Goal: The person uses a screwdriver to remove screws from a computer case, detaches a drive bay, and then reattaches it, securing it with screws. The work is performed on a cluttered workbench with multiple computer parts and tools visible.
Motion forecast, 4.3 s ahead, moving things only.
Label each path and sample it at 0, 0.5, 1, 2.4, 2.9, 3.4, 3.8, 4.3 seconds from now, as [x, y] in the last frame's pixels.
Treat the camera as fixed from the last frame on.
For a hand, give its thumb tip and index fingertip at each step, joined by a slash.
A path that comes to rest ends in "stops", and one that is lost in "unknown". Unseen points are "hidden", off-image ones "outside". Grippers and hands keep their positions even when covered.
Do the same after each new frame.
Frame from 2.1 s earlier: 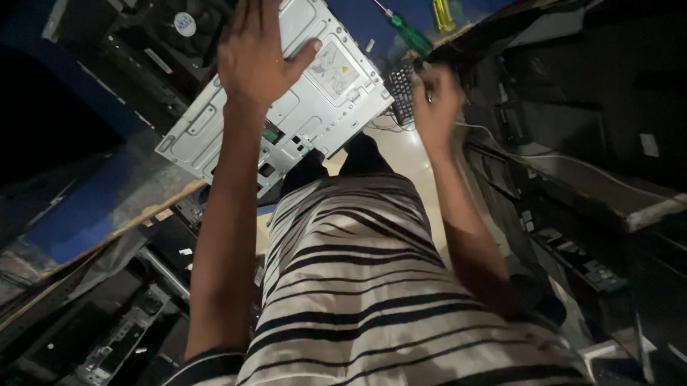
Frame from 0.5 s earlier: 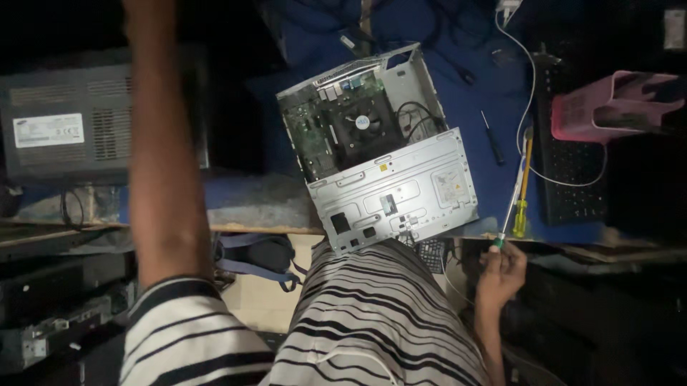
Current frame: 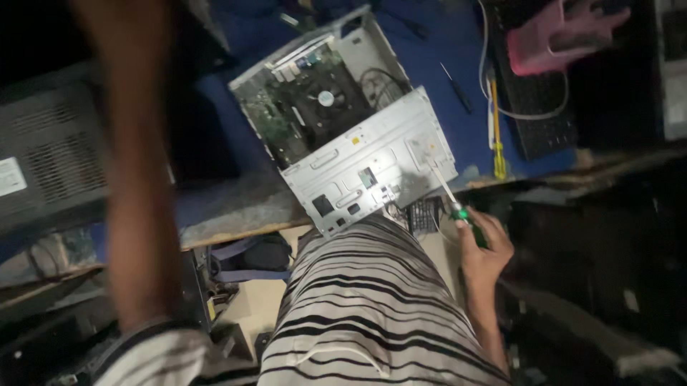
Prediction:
green-handled screwdriver: [456, 207] [422, 223] [412, 229] [425, 211] [451, 216] [471, 216] [479, 210] [479, 207]
silver metal drive bay: [370, 164] [370, 164] [370, 164] [370, 164] [416, 138] [420, 132] [428, 124] [430, 122]
left hand: [209, 20]/[204, 13] [353, 172]/[357, 165] [346, 185]/[350, 181] [361, 205]/[361, 196] [362, 193]/[364, 176] [385, 190]/[389, 140] [384, 192]/[382, 149] [385, 194]/[380, 153]
right hand: [461, 219]/[470, 207] [436, 237]/[447, 222] [426, 245]/[436, 231] [453, 215]/[463, 213] [475, 225]/[489, 224] [492, 228]/[513, 235] [501, 223]/[521, 231] [503, 220]/[523, 227]

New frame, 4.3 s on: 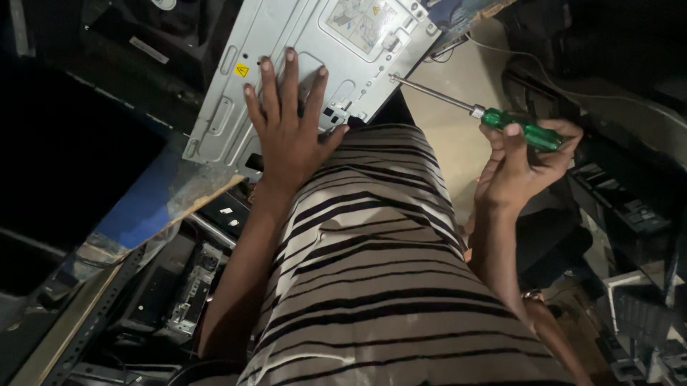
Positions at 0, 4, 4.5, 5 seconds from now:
green-handled screwdriver: [477, 112] [371, 155] [373, 129] [373, 115]
silver metal drive bay: [301, 86] hidden [274, 113] [274, 113]
right hand: [512, 123]/[545, 124] [383, 187]/[399, 173] [382, 148]/[416, 135] [381, 132]/[400, 120]

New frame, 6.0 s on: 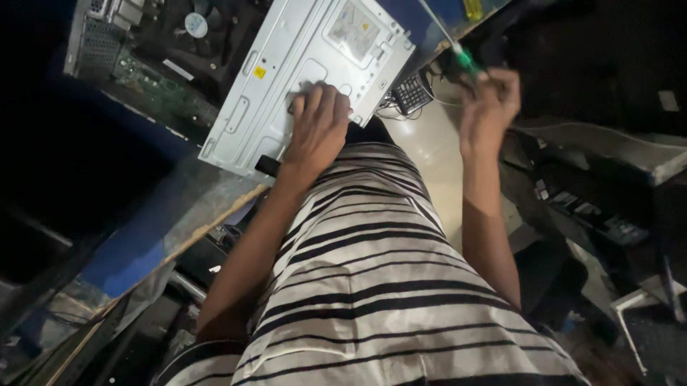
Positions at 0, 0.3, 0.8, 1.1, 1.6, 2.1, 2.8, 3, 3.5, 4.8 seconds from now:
green-handled screwdriver: [456, 47] [402, 8] [435, 26] hidden hidden hidden hidden hidden hidden hidden
silver metal drive bay: [306, 86] [291, 95] [315, 88] [326, 85] [335, 101] [342, 97] [345, 98] [344, 100] [341, 97] [344, 102]
left hand: [347, 110]/[342, 104] [355, 53]/[367, 26] unknown
right hand: [479, 76]/[490, 75] [422, 34]/[433, 21] [397, 106]/[398, 91] [372, 97]/[376, 77] [383, 108]/[381, 101] [389, 109]/[389, 101] [390, 114]/[388, 98] [390, 114]/[390, 95] [390, 112]/[392, 87] [389, 116]/[387, 104]

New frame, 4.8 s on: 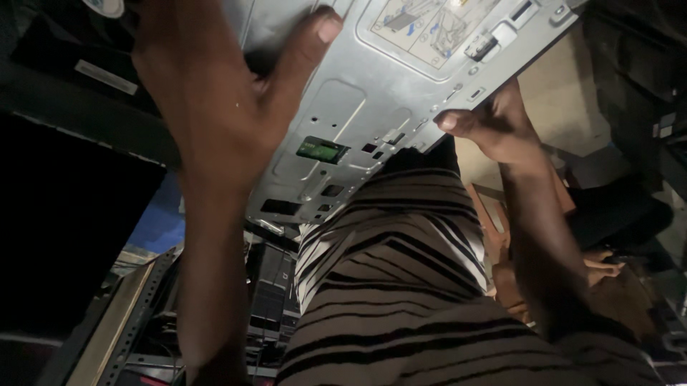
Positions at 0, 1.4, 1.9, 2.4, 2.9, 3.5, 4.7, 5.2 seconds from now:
green-handled screwdriver: hidden hidden outside [675, 207] outside outside [479, 270] [478, 278]
silver metal drive bay: [365, 99] [362, 91] [296, 101] [296, 101] [296, 101] [296, 101] [354, 50] [355, 29]
right hand: [444, 120]/[444, 87] [458, 118]/[463, 71] outside [685, 206]/outside outside/[649, 383] [531, 309]/[561, 310] [540, 221]/[585, 240] [530, 225]/[578, 241]

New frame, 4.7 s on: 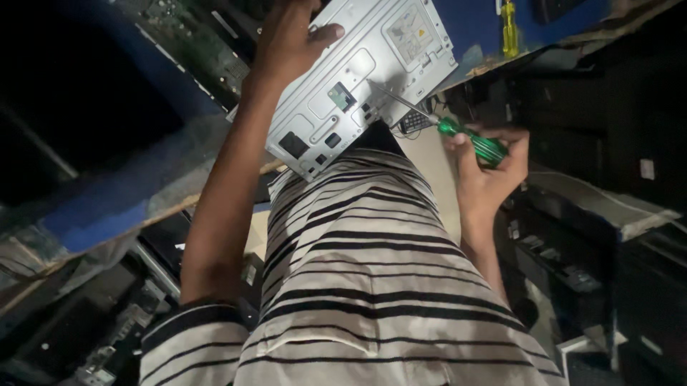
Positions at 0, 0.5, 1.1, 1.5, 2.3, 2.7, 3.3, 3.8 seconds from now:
green-handled screwdriver: [436, 120] [434, 115] [419, 106] [425, 108] [466, 101] [509, 53] [497, 63] [502, 57]
left hand: [341, 28]/outside [339, 37]/[327, 3] [344, 37]/[325, 4] [340, 36]/[327, 2] [342, 22]/outside [353, 9]/outside [363, 14]/[352, 11] [363, 15]/[353, 3]
right hand: [462, 129]/[484, 135] [457, 127]/[481, 130] [438, 123]/[463, 122] [442, 124]/[469, 125] [489, 123]/[493, 126] [509, 81]/[500, 73] [514, 65]/[508, 54] [510, 66]/[503, 54]

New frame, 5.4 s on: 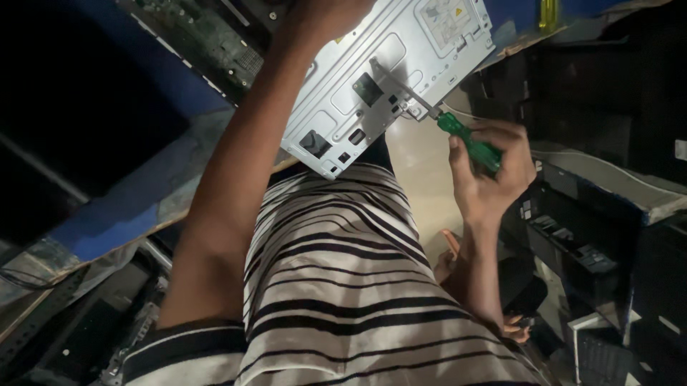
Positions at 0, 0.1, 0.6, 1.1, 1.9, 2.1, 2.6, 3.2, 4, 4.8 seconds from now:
green-handled screwdriver: [435, 113] [434, 111] [431, 107] [417, 72] [431, 35] [428, 53] [424, 35] [440, 40] [433, 31] [430, 37]
left hand: outside/[355, 2] outside/[357, 0] outside outside [422, 46]/[437, 17] [418, 52]/[433, 29] [416, 55]/[424, 23] [414, 52]/[427, 31] [421, 53]/[425, 24] [424, 51]/[437, 34]
right hand: [453, 137]/[478, 138] [452, 137]/[477, 135] [450, 134]/[472, 130] [420, 84]/[449, 76] [430, 65]/[457, 31] [436, 72]/[447, 37] [422, 47]/[435, 12] [426, 64]/[453, 24] [428, 37]/[455, 22] [450, 73]/[439, 41]

